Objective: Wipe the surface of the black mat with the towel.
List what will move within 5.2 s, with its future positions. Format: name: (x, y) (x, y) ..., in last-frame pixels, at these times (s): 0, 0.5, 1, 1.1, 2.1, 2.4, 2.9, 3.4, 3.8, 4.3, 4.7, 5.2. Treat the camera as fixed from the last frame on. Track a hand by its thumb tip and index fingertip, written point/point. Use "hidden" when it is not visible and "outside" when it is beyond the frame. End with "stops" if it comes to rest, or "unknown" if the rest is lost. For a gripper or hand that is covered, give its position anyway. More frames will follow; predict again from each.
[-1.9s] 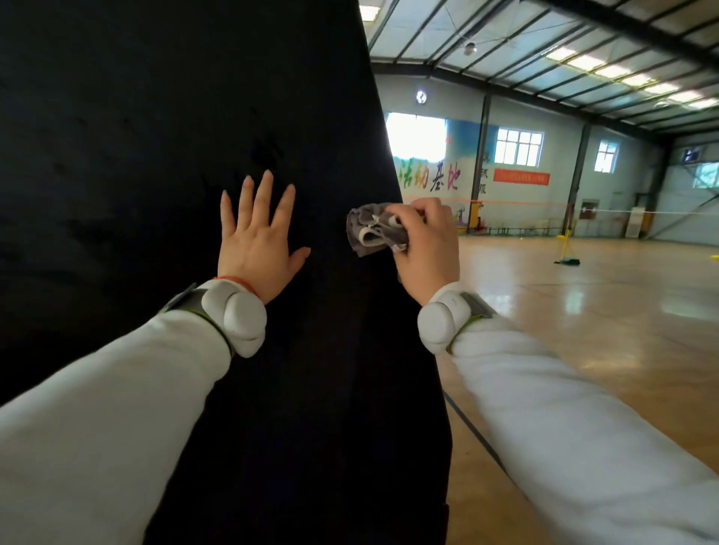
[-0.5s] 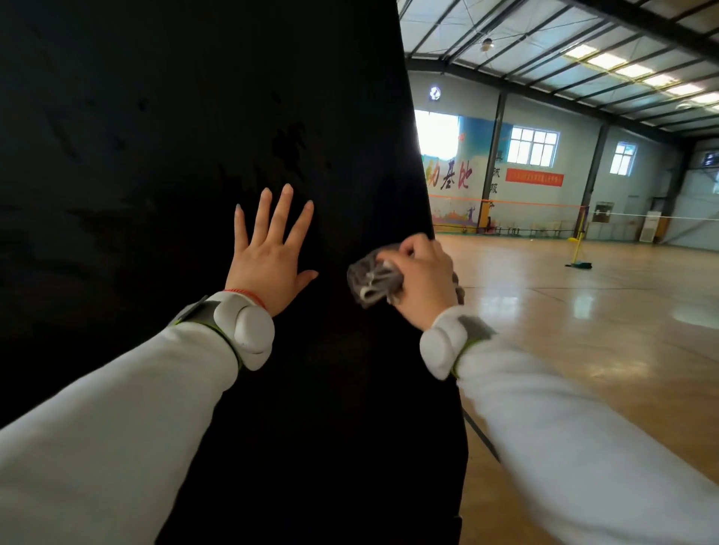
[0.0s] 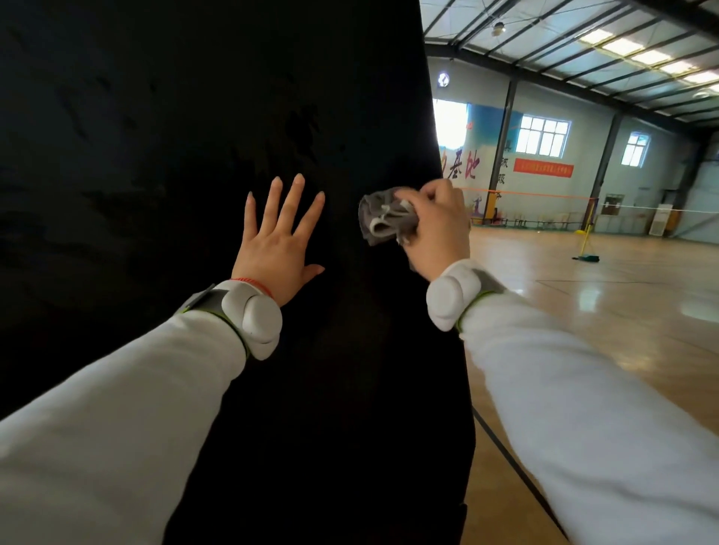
gray towel: (392, 216) (397, 270) (385, 361) (388, 315) (372, 376) (374, 373) (362, 421) (361, 405) (370, 410) (368, 468) (363, 482) (366, 470)
left hand: (321, 261)/(317, 186) (313, 293)/(309, 220) (299, 326)/(300, 261) (299, 327)/(299, 263) (294, 356)/(294, 293) (297, 358)/(295, 294) (294, 389)/(294, 325) (293, 391)/(294, 333) (290, 410)/(293, 348) (289, 426)/(291, 367) (287, 432)/(291, 380) (288, 452)/(290, 394)
right hand: (401, 229)/(394, 203) (408, 277)/(397, 250) (393, 352)/(385, 336) (400, 320)/(391, 298) (377, 376)/(374, 360) (384, 364)/(379, 345) (366, 423)/(364, 408) (366, 411)/(369, 392) (376, 410)/(377, 386) (374, 462)/(374, 443) (370, 485)/(372, 462) (373, 482)/(374, 455)

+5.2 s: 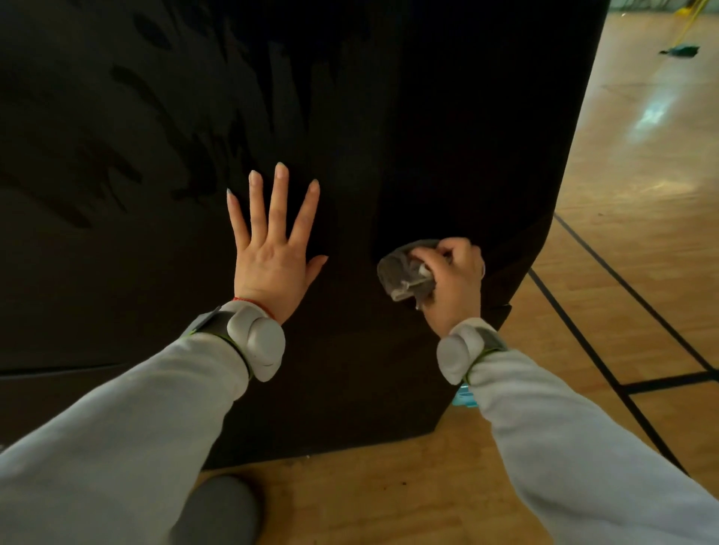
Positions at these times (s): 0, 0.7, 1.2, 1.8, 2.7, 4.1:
gray towel: (409, 273) (395, 317) (401, 306) (457, 174) outside outside
left hand: (317, 254)/(310, 179) (315, 255)/(311, 186) (316, 257)/(313, 187) (323, 129)/outside unknown
right hand: (418, 284)/(420, 258) (405, 326)/(403, 301) (417, 302)/(414, 286) (462, 166)/(480, 129) unknown

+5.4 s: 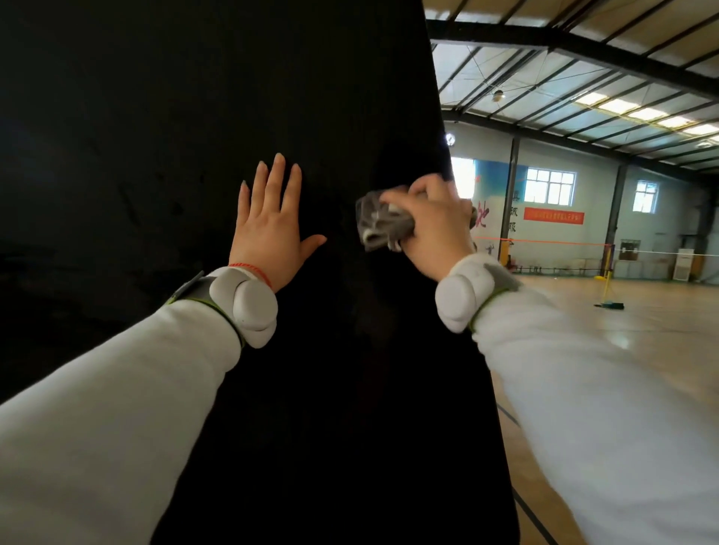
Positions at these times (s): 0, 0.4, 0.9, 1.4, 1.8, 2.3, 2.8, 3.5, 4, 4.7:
gray towel: (389, 220) (405, 267) (399, 350) (385, 313) (399, 252) (391, 340) (389, 431) (380, 404) (369, 438) (380, 453)
left hand: (319, 229)/(291, 159) (319, 246)/(291, 176) (318, 264)/(296, 191) (310, 285)/(291, 219) (304, 296)/(288, 228) (302, 323)/(288, 254) (299, 348)/(288, 280) (299, 348)/(287, 281) (294, 394)/(290, 329) (295, 400)/(290, 335)
right hand: (399, 233)/(380, 202) (413, 251)/(396, 229) (402, 347)/(382, 332) (391, 324)/(375, 299) (407, 260)/(392, 236) (400, 335)/(381, 317) (396, 415)/(377, 394) (387, 395)/(371, 376) (379, 440)/(362, 415) (387, 449)/(375, 425)

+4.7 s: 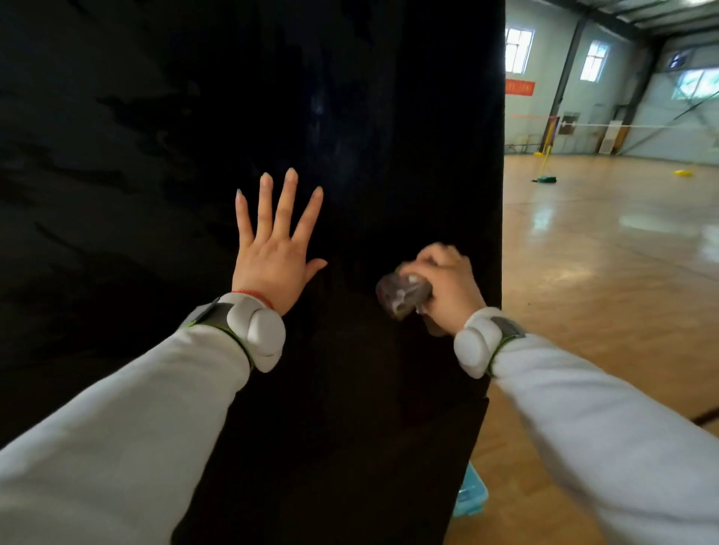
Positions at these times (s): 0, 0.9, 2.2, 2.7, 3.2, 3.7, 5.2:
gray towel: (406, 294) (401, 239) (398, 309) (389, 342) (389, 337) (390, 396) (385, 408)
left hand: (320, 256)/(314, 184) (315, 306)/(319, 238) (325, 329)/(322, 270) (327, 362)/(323, 308) (318, 362)/(320, 308) (317, 362)/(321, 314) (315, 395)/(323, 346)
right hand: (412, 290)/(398, 272) (413, 259)/(403, 228) (411, 316)/(403, 292) (396, 360)/(391, 334) (399, 343)/(394, 317) (399, 391)/(393, 368) (394, 420)/(390, 393)

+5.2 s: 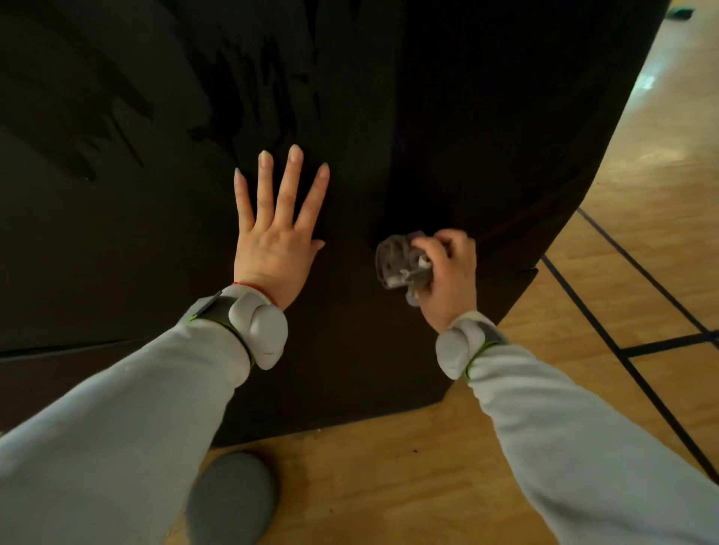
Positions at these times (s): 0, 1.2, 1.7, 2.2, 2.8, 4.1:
gray towel: (406, 264) (495, 115) outside hidden hidden hidden
left hand: (313, 237)/(320, 161) (306, 53)/outside unknown
right hand: (416, 279)/(415, 247) (504, 70)/(529, 34) outside unknown

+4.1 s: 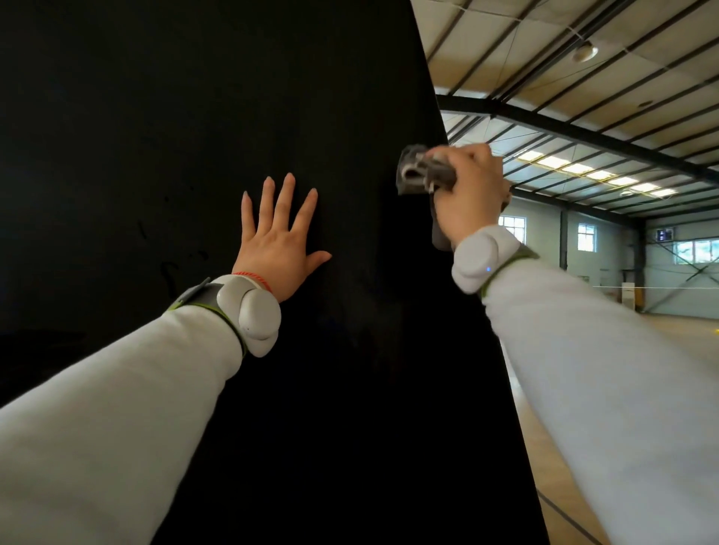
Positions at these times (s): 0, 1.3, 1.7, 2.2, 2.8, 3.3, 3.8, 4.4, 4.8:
gray towel: (428, 178) (389, 342) (389, 264) (399, 309) (392, 419) (383, 453) (378, 405) (379, 406) outside
left hand: (328, 245)/(309, 180) (331, 280)/(311, 213) (327, 295)/(307, 228) (319, 321)/(304, 253) (318, 354)/(303, 281) (319, 362)/(304, 290) (310, 403)/(296, 336) (301, 456)/(294, 384) (301, 510)/(295, 428)
right hand: (446, 178)/(430, 150) (389, 341)/(372, 331) (400, 274)/(377, 246) (407, 311)/(386, 289) (401, 386)/(377, 374) (390, 463)/(370, 448) (389, 418)/(369, 399) (389, 428)/(369, 404) outside

